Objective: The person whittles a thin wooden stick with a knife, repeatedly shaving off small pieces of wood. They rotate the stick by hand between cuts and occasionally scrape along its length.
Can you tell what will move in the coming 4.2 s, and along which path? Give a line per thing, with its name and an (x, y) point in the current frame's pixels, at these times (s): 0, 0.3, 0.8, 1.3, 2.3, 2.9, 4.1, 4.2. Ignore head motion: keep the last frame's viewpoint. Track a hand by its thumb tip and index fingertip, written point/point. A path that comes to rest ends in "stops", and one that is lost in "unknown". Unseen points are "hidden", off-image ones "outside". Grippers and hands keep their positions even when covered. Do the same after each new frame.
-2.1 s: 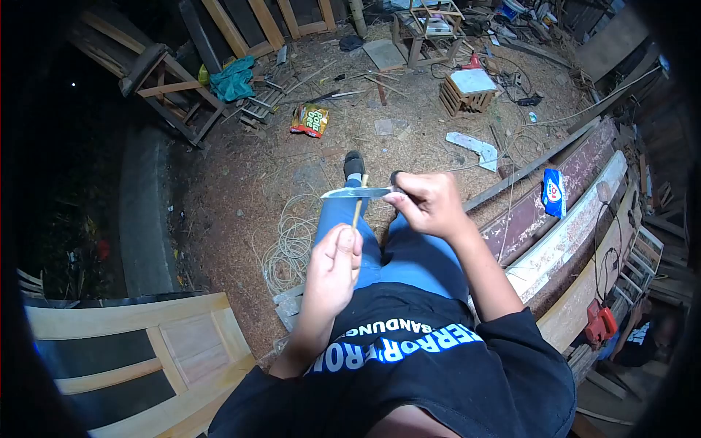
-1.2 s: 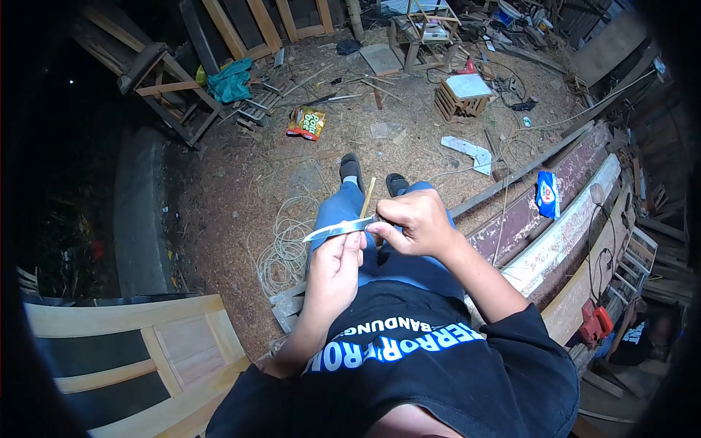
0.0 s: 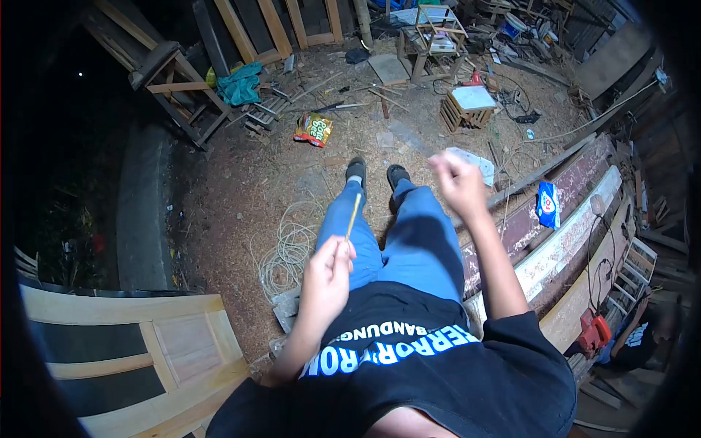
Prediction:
thin wooden stick: (353, 219) (365, 211) (352, 226) (356, 217) (378, 234) (363, 224) (361, 214) (367, 217)
knife with dark handle: (425, 151) (365, 232) (433, 146) (381, 196) (436, 147) (425, 160) (383, 197) (387, 198)
left hand: (346, 245)/(356, 254) (357, 239)/(365, 244) (345, 249)/(354, 259) (345, 236)/(355, 251) (367, 256)/(374, 272) (356, 246)/(365, 260) (354, 229)/(364, 245) (360, 234)/(367, 250)
right hand: (427, 157)/(432, 168) (372, 238)/(395, 235) (437, 153)/(434, 154) (384, 202)/(409, 204) (433, 160)/(439, 173) (428, 169)/(431, 180) (386, 202)/(412, 207) (391, 200)/(413, 204)

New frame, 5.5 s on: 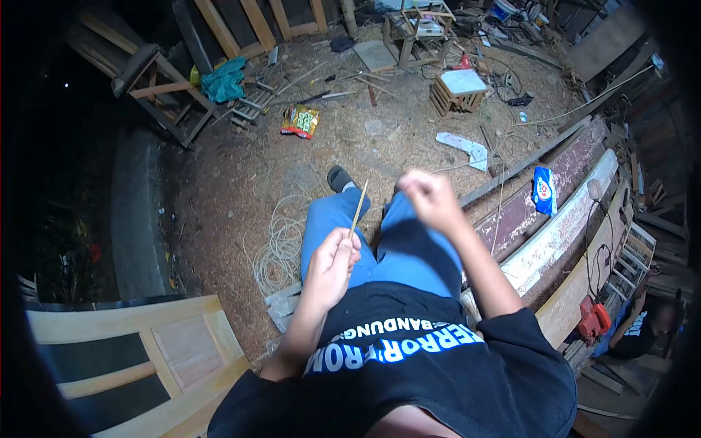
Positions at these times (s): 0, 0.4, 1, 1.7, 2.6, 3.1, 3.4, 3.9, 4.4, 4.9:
thin wooden stick: (357, 214) (357, 215) (369, 196) (364, 196) (374, 189) (362, 204) (381, 193) (364, 194) (366, 190) (350, 210)
knife with dark handle: (396, 176) (375, 207) (365, 220) (365, 212) (364, 227) (412, 170) (365, 235) (377, 203) (362, 231) (437, 139)
left hand: (348, 237)/(357, 248) (353, 228)/(365, 234) (354, 232)/(362, 248) (352, 240)/(361, 248) (361, 231)/(369, 239) (350, 241)/(362, 249) (361, 237)/(372, 245) (348, 236)/(358, 250) (349, 236)/(361, 245) (337, 249)/(347, 258)
right hand: (399, 182)/(404, 190) (379, 214)/(404, 217) (374, 220)/(403, 220) (372, 216)/(399, 214) (372, 231)/(397, 227) (415, 179)/(429, 193) (373, 240)/(400, 235) (380, 209)/(410, 209) (368, 238)/(392, 231) (435, 142)/(434, 150)

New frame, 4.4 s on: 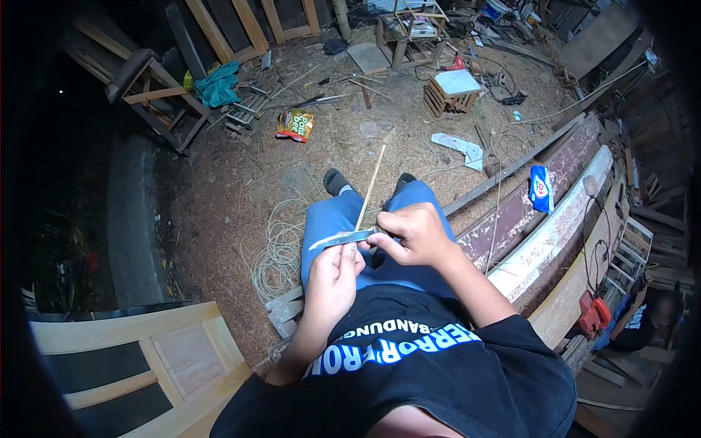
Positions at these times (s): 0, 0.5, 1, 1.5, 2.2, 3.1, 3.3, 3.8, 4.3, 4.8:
thin wooden stick: (368, 194) (352, 214) (380, 223) (369, 191) (360, 206) (368, 196) (360, 196) (370, 199) (364, 209) (363, 209)
knife with dark handle: (365, 234) (437, 141) (435, 133) (365, 228) (437, 132) (372, 216) (385, 173) (370, 221) (406, 143) (405, 147)
left hand: (352, 241)/(364, 249) (340, 253)/(351, 262) (365, 264)/(371, 271) (357, 239)/(364, 241) (346, 251)/(355, 263) (354, 238)/(363, 249) (351, 235)/(358, 247) (356, 237)/(367, 248) (352, 249)/(358, 264) (350, 249)/(357, 259)
right hand: (371, 242)/(394, 234) (435, 144)/(434, 152) (438, 139)/(438, 156) (372, 232)/(398, 228) (441, 138)/(441, 155) (384, 211)/(411, 212) (389, 182)/(414, 188) (385, 218)/(399, 219) (415, 151)/(428, 166) (413, 156)/(424, 173)

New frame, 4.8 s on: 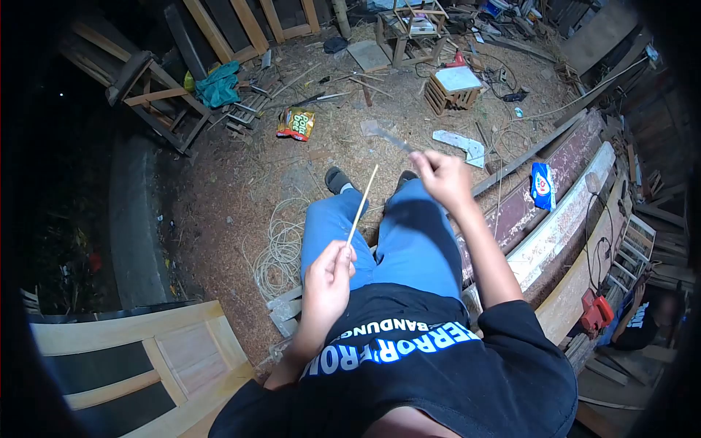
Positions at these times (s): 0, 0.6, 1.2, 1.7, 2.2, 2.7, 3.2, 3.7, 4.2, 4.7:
thin wooden stick: (360, 208) (352, 204) (364, 197) (378, 196) (359, 219) (388, 185) (371, 197) (359, 203) (362, 194) (358, 198)
knife with dark handle: (403, 146) (367, 198) (359, 233) (370, 231) (489, 131) (379, 225) (387, 204) (414, 153) (390, 159) (354, 237)
left hand: (347, 248)/(355, 259) (342, 248)/(344, 251) (351, 240)/(359, 241) (358, 244)/(362, 246) (345, 257)/(352, 264) (371, 230)/(379, 231) (360, 241)/(367, 249) (349, 245)/(356, 251) stops
right hand: (411, 155)/(422, 171) (374, 205)/(398, 208) (366, 240)/(389, 236) (373, 235)/(403, 233) (480, 147)/(476, 153) (383, 230)/(409, 230) (392, 208)/(422, 211) (418, 161)/(429, 176) (394, 171)/(416, 182) (360, 242)/(388, 236)

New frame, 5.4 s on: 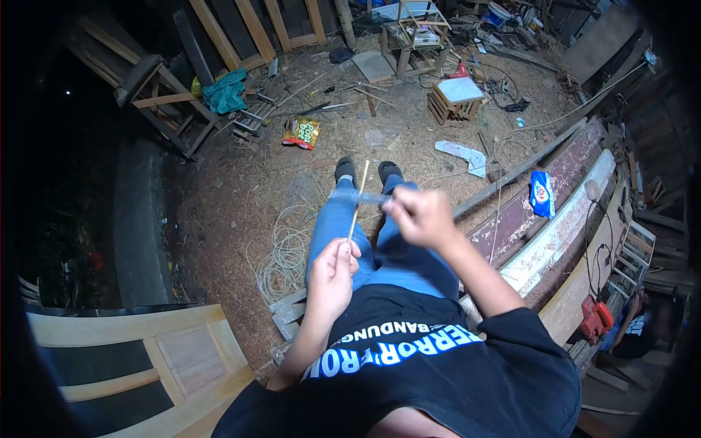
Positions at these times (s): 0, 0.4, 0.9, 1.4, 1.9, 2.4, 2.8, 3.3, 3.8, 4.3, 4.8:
thin wooden stick: (357, 206) (364, 212) (361, 212) (373, 224) (361, 217) (350, 213) (352, 224) (350, 214) (358, 208) (382, 193) (386, 174)
knife with dark handle: (376, 199) (378, 192) (389, 178) (423, 139) (402, 158) (375, 195) (389, 167) (364, 219) (367, 206) (381, 213) (418, 147)
left hand: (347, 244)/(359, 258) (352, 249)/(363, 263) (349, 255)/(356, 268) (353, 261)/(361, 273) (343, 253)/(352, 269) (341, 243)/(351, 257) (341, 256)/(348, 275) (338, 250)/(346, 261) (348, 240)/(355, 253) (371, 226)/(374, 239) (378, 203)/(382, 215)
right hand: (383, 209)/(404, 214) (384, 197)/(404, 204) (393, 184)/(402, 193) (425, 157)/(427, 166) (410, 164)/(415, 177) (380, 199)/(402, 205) (390, 175)/(406, 186) (367, 225)/(389, 224) (372, 215)/(394, 217) (387, 218)/(408, 219) (428, 154)/(439, 168)

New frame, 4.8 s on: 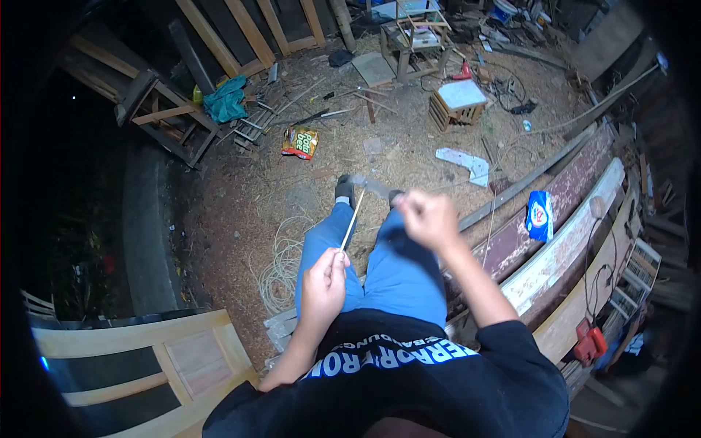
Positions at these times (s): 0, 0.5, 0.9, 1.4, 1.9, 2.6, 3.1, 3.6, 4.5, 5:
thin wooden stick: (350, 224) (355, 188) (336, 194) (262, 229) (235, 243) (311, 217) (289, 179) (288, 176) (302, 220) (314, 197)
knife with dark handle: (387, 192) (386, 150) (362, 159) (364, 210) (340, 244) (330, 216) (302, 256) (299, 269) (329, 258) (315, 284)
left hand: (340, 256)/(346, 266) (342, 231)/(349, 241) (325, 239)/(333, 250) (261, 229)/(267, 224) (230, 253)/(217, 239) (267, 270)/(268, 268) (285, 264)/(297, 270) (288, 276)/(301, 279) (291, 301)/(304, 307) (301, 286)/(312, 294)
right hand: (397, 200)/(410, 213) (385, 161)/(409, 171) (362, 168)/(390, 178) (361, 189)/(366, 217) (314, 248)/(327, 248) (327, 228)/(344, 223) (307, 263)/(331, 259) (303, 278)/(331, 271) (337, 265)/(364, 263) (321, 290)/(350, 285)

